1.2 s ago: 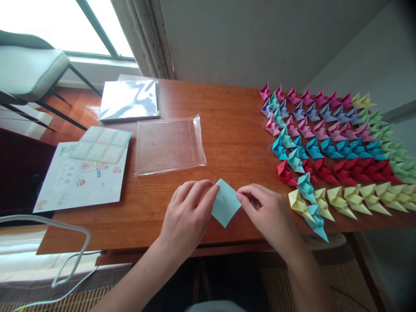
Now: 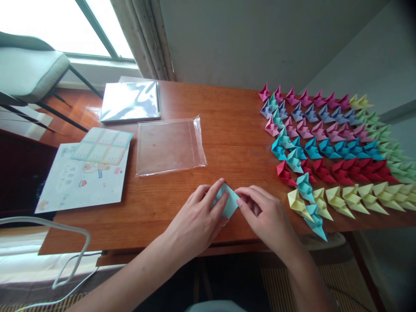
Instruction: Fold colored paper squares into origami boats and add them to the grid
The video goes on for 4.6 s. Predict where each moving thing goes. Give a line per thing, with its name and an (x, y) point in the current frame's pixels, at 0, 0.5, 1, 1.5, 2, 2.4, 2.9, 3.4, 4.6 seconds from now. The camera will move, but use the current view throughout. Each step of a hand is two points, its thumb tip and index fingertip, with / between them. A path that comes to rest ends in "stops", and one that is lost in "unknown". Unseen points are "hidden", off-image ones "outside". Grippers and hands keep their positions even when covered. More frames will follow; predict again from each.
left hand: (226, 216)/(230, 193) (223, 217)/(225, 203) (216, 215)/(225, 203) (224, 206)/(225, 203) (219, 204)/(222, 206) (213, 201)/(212, 204) (204, 197)/(207, 200) (223, 198)/(224, 195) (218, 195)/(222, 182)
right hand: (240, 199)/(234, 196) (241, 201)/(232, 198) (238, 205)/(229, 204) (236, 200)/(230, 202) (242, 202)/(238, 205) (241, 198)/(238, 203) (240, 196)/(238, 201) (239, 199)/(236, 202) (229, 185)/(229, 191)

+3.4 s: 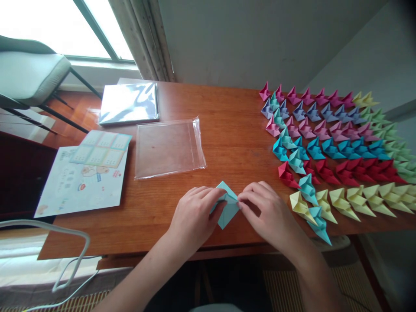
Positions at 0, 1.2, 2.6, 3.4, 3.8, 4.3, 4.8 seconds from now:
left hand: (223, 201)/(224, 198) (218, 197)/(222, 185) (248, 247)/(232, 203) (254, 247)/(241, 203) (250, 241)/(236, 202) (223, 246)/(209, 208) (214, 242)/(206, 206)
right hand: (240, 202)/(237, 205) (229, 187)/(230, 194) (224, 181)/(230, 185) (237, 185)/(232, 186) (253, 214)/(239, 199) (250, 214)/(237, 201) (247, 210)/(236, 201)

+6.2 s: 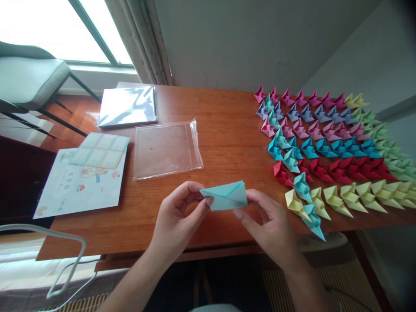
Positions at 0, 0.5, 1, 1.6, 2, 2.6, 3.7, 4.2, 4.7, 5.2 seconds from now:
light blue folded origami paper: (226, 197) (222, 209) (222, 204) (221, 198) (221, 198) (221, 195) stops
left hand: (213, 199)/(209, 199) (211, 212)/(217, 207) (213, 216)/(217, 214) (214, 196)/(217, 190) (214, 195)/(218, 191) (220, 224)/(228, 204) (226, 225)/(228, 201) (227, 226)/(228, 201) (230, 225)/(227, 202) (234, 233)/(227, 202)
right hand: (237, 209)/(237, 197) (238, 210)/(228, 207) (237, 214)/(229, 212) (230, 195)/(231, 200) (229, 194)/(231, 199) (228, 194)/(230, 198) (224, 186)/(221, 187) (224, 186)/(222, 186) (238, 205)/(228, 200) (241, 222)/(232, 206)

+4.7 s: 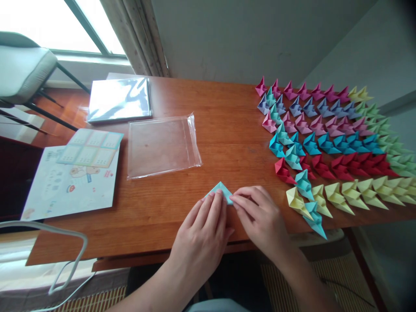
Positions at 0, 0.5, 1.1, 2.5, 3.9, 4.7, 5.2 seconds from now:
light blue folded origami paper: (221, 193) (221, 193) (222, 193) (220, 196) (225, 207) (222, 216) (225, 210)
left hand: (230, 225)/(226, 201) (235, 233)/(227, 201) (236, 249)/(224, 203) (217, 208)/(214, 183) (223, 224)/(231, 200) (227, 217)/(228, 217) (225, 216)/(231, 209)
right hand: (239, 204)/(228, 199) (241, 221)/(232, 204) (241, 222)/(231, 203) (244, 203)/(245, 180) (235, 204)/(233, 197) (235, 205)/(234, 202) (237, 199)/(235, 198)

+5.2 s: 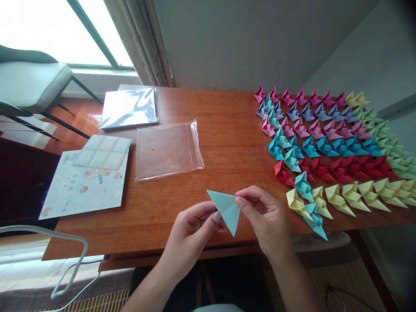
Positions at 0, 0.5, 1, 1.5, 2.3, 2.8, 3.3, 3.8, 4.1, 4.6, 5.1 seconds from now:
light blue folded origami paper: (226, 209) (223, 214) (214, 212) (209, 203) (229, 210) (238, 216) (235, 218) (231, 222) (221, 214) (227, 224) (229, 218)
left hand: (226, 214)/(232, 208) (229, 216)/(230, 213) (213, 214)/(215, 210) (212, 209)/(214, 193) (219, 217)/(225, 197) (221, 222)/(232, 199) (227, 218)/(234, 200) (236, 225)/(235, 201) (231, 221)/(229, 218) (239, 233)/(229, 236) (229, 220)/(229, 227)
right hand: (237, 198)/(236, 198) (234, 202)/(233, 202) (242, 211)/(238, 199) (224, 222)/(216, 202) (239, 210)/(232, 200) (233, 205)/(231, 198) (234, 209)/(230, 199) (234, 218)/(227, 203) (244, 216)/(233, 199) (231, 210)/(230, 213) (233, 214)/(230, 207)

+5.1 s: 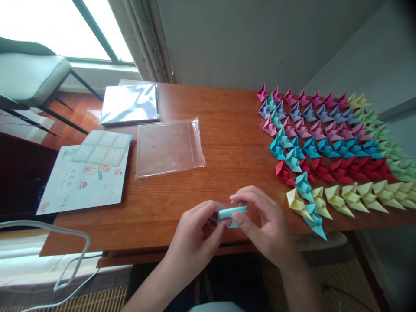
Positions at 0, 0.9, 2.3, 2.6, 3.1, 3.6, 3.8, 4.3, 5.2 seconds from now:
light blue folded origami paper: (231, 217) (238, 221) (230, 207) (231, 208) (231, 215) (225, 210) (223, 207) (223, 205) (224, 202)
left hand: (230, 219)/(230, 226) (233, 223)/(233, 234) (232, 211)/(225, 223) (232, 211)/(226, 224) (232, 211)/(230, 224) (219, 206)/(223, 209) (216, 205)/(219, 204) (219, 208)/(227, 205) (224, 212)/(227, 207)
right hand: (235, 212)/(232, 205) (228, 208)/(229, 215) (239, 197)/(235, 202) (240, 196)/(236, 204) (235, 198)/(234, 208) (229, 198)/(226, 201) (229, 197)/(227, 204) (228, 196)/(223, 195) (234, 210)/(225, 200)

